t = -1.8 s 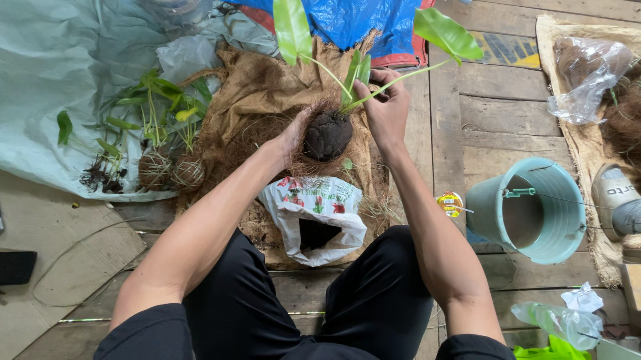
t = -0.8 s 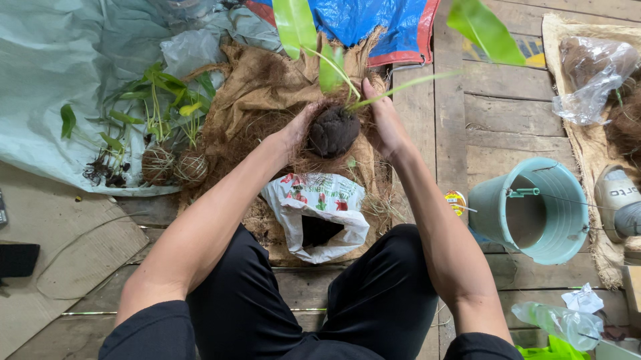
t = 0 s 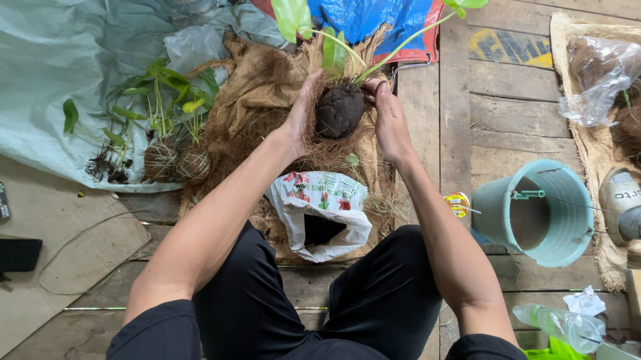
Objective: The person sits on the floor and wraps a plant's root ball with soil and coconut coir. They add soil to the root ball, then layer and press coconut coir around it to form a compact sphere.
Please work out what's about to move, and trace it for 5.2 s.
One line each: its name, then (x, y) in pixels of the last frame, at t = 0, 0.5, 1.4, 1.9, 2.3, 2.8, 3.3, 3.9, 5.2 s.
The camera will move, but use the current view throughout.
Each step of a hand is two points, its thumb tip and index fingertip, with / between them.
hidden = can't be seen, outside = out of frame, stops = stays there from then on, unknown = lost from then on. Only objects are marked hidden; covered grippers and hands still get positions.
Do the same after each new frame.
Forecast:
leafy plant with coir-wrapped root ball: (340, 110) (330, 86) (352, 79) (362, 85) (368, 90) (365, 101) (355, 46) (293, 44) (212, 85)
left hand: (316, 68)/(354, 89) (311, 54)/(348, 68) (320, 56)/(335, 60) (340, 70)/(344, 91) (377, 122)/(369, 78) (382, 140)/(370, 84) (387, 67)/(366, 49) (319, 70)/(306, 47) (243, 100)/(229, 89)
right hand: (384, 85)/(357, 83) (362, 138)/(385, 57) (336, 103)/(367, 52) (374, 89)/(379, 63) (389, 96)/(388, 65) (407, 72)/(371, 66) (365, 95)/(362, 85) (333, 157)/(332, 148) (289, 136)/(293, 134)

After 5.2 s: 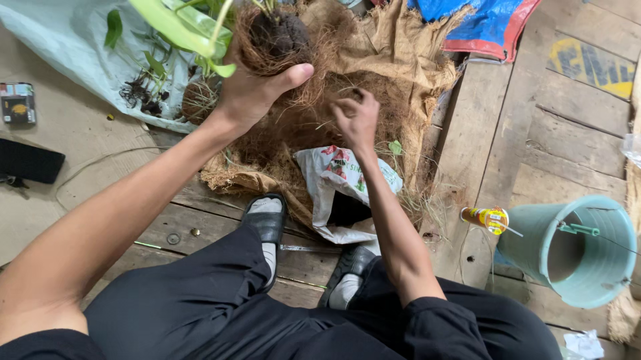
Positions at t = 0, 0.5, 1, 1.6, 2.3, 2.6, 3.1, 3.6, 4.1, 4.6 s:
leafy plant with coir-wrapped root ball: (277, 42) (279, 68) (272, 51) (257, 48) (279, 64) (285, 71) (320, 113) (318, 115) (314, 105) (308, 104)
handful of brown coconut coir: (356, 98) (356, 98) (356, 98) (356, 98) (416, 85) (370, 95) (342, 90) (341, 98) (343, 94) (330, 94)
left hand: (309, 69)/(294, 49) (308, 96)/(288, 69) (304, 78)/(284, 50) (291, 79)/(270, 43) (308, 89)/(291, 66) (313, 97)/(297, 71) (333, 148)/(307, 82) (332, 152)/(295, 62) (323, 143)/(276, 73) (326, 135)/(311, 98)
right hand: (335, 108)/(339, 107) (355, 115)/(369, 103) (275, 159)/(268, 143) (278, 139)/(289, 134) (442, 76)/(445, 70) (389, 86)/(401, 79) (348, 98)/(349, 72) (344, 110)/(332, 92) (344, 106)/(350, 94) (325, 120)/(329, 111)

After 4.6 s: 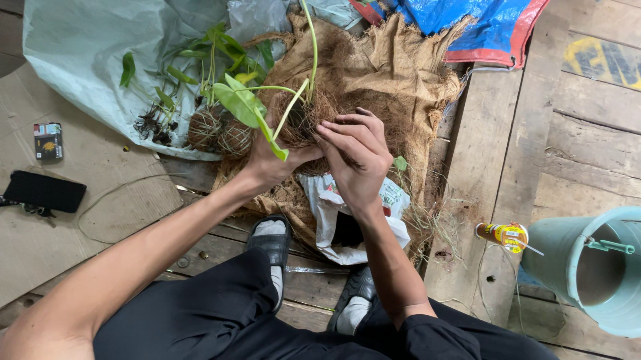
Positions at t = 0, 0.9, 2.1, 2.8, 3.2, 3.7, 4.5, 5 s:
leafy plant with coir-wrapped root ball: (303, 122) (305, 120) (303, 122) (329, 127) (339, 127) (337, 131) (345, 129) (354, 138)
left hand: (323, 151)/(309, 115) (324, 147)/(302, 108) (302, 118)/(271, 91) (329, 126)/(297, 86) (337, 120)/(327, 87) (336, 124)/(331, 89) (335, 118)/(340, 84) (353, 132)/(354, 98)
right hand: (319, 137)/(320, 128) (322, 128)/(333, 108) (380, 123)/(383, 80) (352, 119)/(341, 105) (359, 113)/(363, 90) (354, 114)/(346, 109) (344, 122)/(355, 102) (367, 120)/(373, 96)

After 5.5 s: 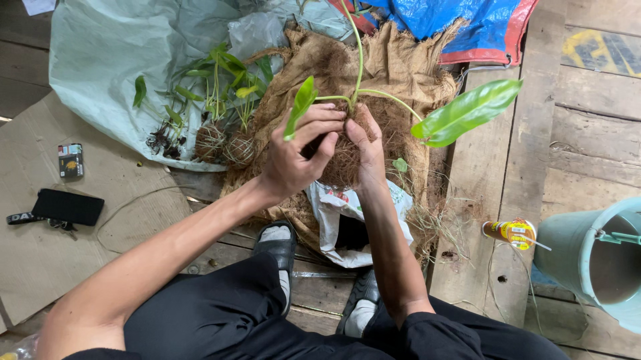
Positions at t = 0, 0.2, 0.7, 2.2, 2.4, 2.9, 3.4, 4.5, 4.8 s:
leafy plant with coir-wrapped root ball: (343, 145) (336, 139) (353, 135) (349, 139) (343, 143) (356, 125) (419, 78) (369, 136) (336, 123)
left hand: (334, 132)/(339, 122) (306, 115)/(311, 99) (320, 139)/(315, 143) (330, 147)/(326, 108) (327, 123)/(332, 106) (344, 93)/(352, 98) (405, 36)/(412, 28) (367, 120)/(343, 109) (330, 110)/(306, 110)
right hand: (349, 123)/(352, 101) (355, 123)/(363, 106) (375, 115)/(384, 102) (367, 123)/(378, 113) (351, 127)/(354, 113) (371, 114)/(372, 88) (441, 62)/(443, 31) (443, 124)/(407, 121) (394, 154)/(395, 155)

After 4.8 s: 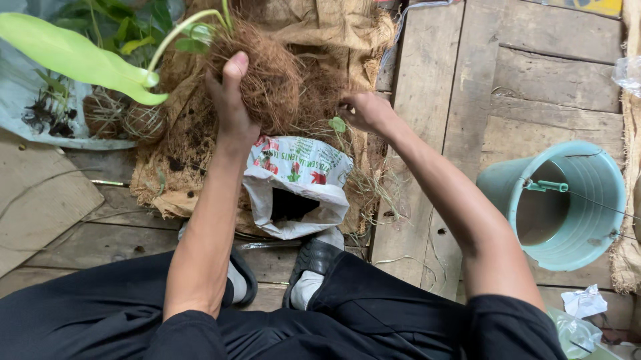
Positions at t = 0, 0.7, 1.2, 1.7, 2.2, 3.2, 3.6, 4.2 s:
leafy plant with coir-wrapped root ball: (260, 80) (227, 87) (223, 92) (253, 92) (269, 86) (280, 96) (260, 88) (310, 82)
thin tuft of brown coconut coir: (325, 92) (325, 92) (277, 92) (289, 67) (368, 106) (342, 72) (392, 2) outside
left hand: (244, 66)/(223, 63) (202, 76)/(178, 83) (199, 80)/(182, 85) (231, 78)/(213, 96) (246, 71)/(239, 66) (261, 82)/(248, 68) (265, 96)/(250, 43) (292, 59)/(263, 54)
right hand: (341, 109)/(343, 109) (323, 80)/(333, 70) (287, 94)/(292, 88) (308, 78)/(309, 65) (379, 115)/(382, 114) (360, 80)/(361, 74) (419, 21)/(417, 7) (444, 4)/outside

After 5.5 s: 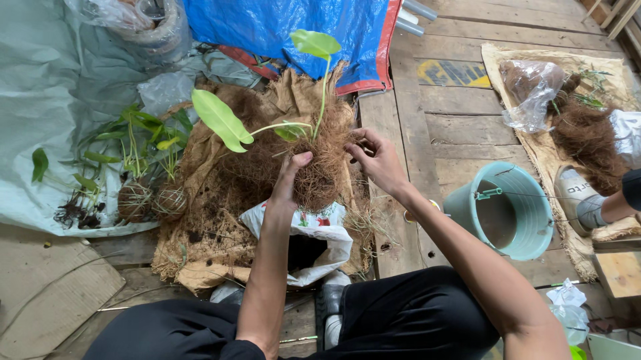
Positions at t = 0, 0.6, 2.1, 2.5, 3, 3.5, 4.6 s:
leafy plant with coir-wrapped root ball: (312, 172) (305, 176) (300, 186) (293, 181) (290, 182) (289, 168) (287, 170)
thin tuft of brown coconut coir: (342, 132) (335, 130) (325, 151) (331, 131) (335, 129) (334, 130) (354, 128)
left hand: (306, 162)/(299, 155) (295, 157)/(306, 157) (290, 170)/(316, 162) (280, 164)/(306, 161) (278, 159)/(306, 159) (289, 179)/(276, 153) (277, 184)/(271, 151)
right hand: (348, 148)/(347, 139) (351, 148)/(349, 123) (331, 156)/(330, 154) (345, 140)/(342, 140) (355, 136)/(351, 140) (355, 135)/(350, 136) (369, 129)/(366, 130)

